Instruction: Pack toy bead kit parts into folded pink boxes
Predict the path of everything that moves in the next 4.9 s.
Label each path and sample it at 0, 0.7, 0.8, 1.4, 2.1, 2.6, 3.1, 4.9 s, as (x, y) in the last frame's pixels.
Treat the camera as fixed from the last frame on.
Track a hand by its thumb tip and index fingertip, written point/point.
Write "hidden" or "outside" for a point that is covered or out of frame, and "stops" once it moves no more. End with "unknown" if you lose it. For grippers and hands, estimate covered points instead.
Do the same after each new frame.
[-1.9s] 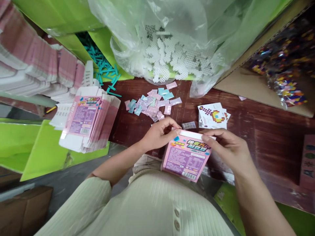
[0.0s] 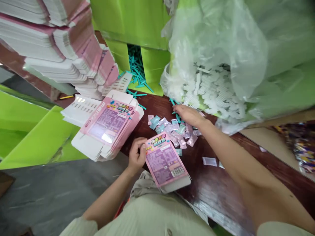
pink bead kit box: (164, 162) (174, 162) (172, 161) (159, 163) (166, 170) (164, 170) (189, 177) (176, 158)
teal plastic tool: (176, 111) (181, 106) (206, 97) (219, 130) (202, 120) (230, 118) (258, 158) hidden
left hand: (144, 145)/(147, 141) (176, 175)/(182, 143) (177, 175)/(182, 142) (159, 157)/(155, 147) (163, 169)/(161, 157) (164, 168)/(159, 158) (193, 166)/(181, 154) (172, 157)/(164, 149)
right hand: (177, 112)/(173, 112) (187, 110)/(184, 109) (204, 105)/(205, 103) (214, 134)/(210, 133) (199, 126)/(198, 124) (225, 129)/(221, 123) (244, 157)/(247, 162) (233, 126)/(252, 110)

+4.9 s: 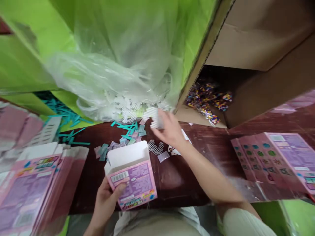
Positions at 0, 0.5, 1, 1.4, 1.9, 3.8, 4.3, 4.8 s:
pink bead kit box: (132, 179) (150, 176) (164, 193) (166, 203) (173, 202) (177, 226) outside hidden
pink bead kit box: (27, 193) (27, 193) (27, 193) (27, 193) (27, 193) (27, 193) (106, 180) (150, 172)
white pegboard: (155, 117) (212, 112) (202, 127) (174, 172) hidden hidden hidden hidden
bag of colorful beads: hidden (205, 111) (188, 139) (176, 183) hidden hidden hidden hidden
left hand: (124, 182)/(120, 177) (144, 174)/(138, 169) (157, 188)/(152, 175) (162, 199)/(156, 182) (171, 201)/(161, 183) (165, 203)/(163, 197) unknown
right hand: (157, 125)/(160, 109) (202, 116)/(212, 108) (198, 143)/(195, 130) (190, 181)/(173, 172) (179, 177)/(168, 175) (192, 208)/(187, 200) outside unknown

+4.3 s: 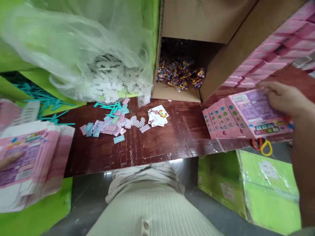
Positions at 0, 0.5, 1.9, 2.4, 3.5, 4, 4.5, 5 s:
pink bead kit box: (96, 150) (137, 144) (154, 158) (151, 158) (131, 162) (133, 168) (130, 158) (121, 162)
teal plastic tool: hidden hidden hidden hidden (119, 109) (115, 118) (116, 97) (166, 99)

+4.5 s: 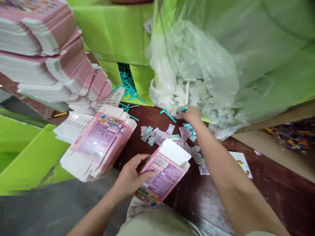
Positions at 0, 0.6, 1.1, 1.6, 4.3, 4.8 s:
pink bead kit box: (161, 176) (160, 178) (193, 197) (205, 201) outside outside
teal plastic tool: (184, 109) (266, 151) (297, 176) (261, 168) hidden hidden
pattern card: hidden (240, 162) (263, 167) (230, 163) hidden hidden
left hand: (153, 170)/(151, 156) (155, 173)/(150, 159) (189, 188)/(181, 173) (202, 192)/(190, 176) outside/(220, 209) outside/(215, 209)
right hand: (180, 111)/(184, 110) (247, 151)/(253, 158) (263, 167)/(271, 177) (244, 165)/(252, 167) outside outside/(286, 213)

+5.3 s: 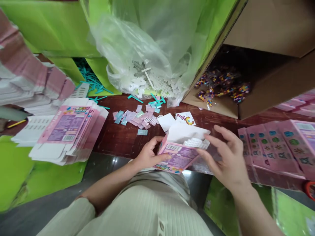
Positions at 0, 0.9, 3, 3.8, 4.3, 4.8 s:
pink bead kit box: (178, 153) (170, 167) hidden hidden hidden hidden
pink bead kit box: (66, 127) (66, 127) (139, 121) (165, 156) (167, 155) (164, 157)
left hand: (170, 158)/(167, 143) (166, 156)/(166, 143) (117, 130)/(113, 113) (157, 142)/(158, 135) (159, 134)/(158, 134) (153, 145)/(151, 142)
right hand: (201, 147)/(201, 134) (184, 158)/(182, 151) (177, 133)/(169, 125) (178, 145)/(177, 140) (178, 136)/(178, 136) (170, 131)/(169, 132)

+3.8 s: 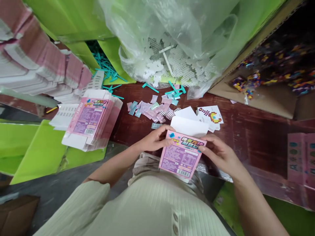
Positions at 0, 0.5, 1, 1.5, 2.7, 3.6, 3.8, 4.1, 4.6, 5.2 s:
pink bead kit box: (181, 154) (184, 155) (180, 158) (146, 148) (161, 141) (153, 131) (167, 133) (174, 129) stops
white card: (187, 113) (187, 113) (187, 113) hidden (165, 112) hidden hidden hidden hidden hidden
white pegboard: hidden hidden hidden hidden hidden hidden hidden (242, 115) (225, 144) (296, 163)
bag of colorful beads: hidden hidden hidden hidden hidden hidden hidden (236, 101) (210, 144) (208, 140)
left hand: (174, 141)/(175, 132) (177, 133)/(175, 132) (169, 144)/(167, 141) (135, 149)/(132, 138) (157, 134)/(153, 125) (149, 125)/(143, 122) (160, 125)/(154, 120) (200, 112)/(199, 115) (210, 137)/(214, 136) (223, 174)/(231, 159)
right hand: (198, 147)/(197, 140) (201, 138)/(199, 137) (190, 130)/(188, 130) unknown

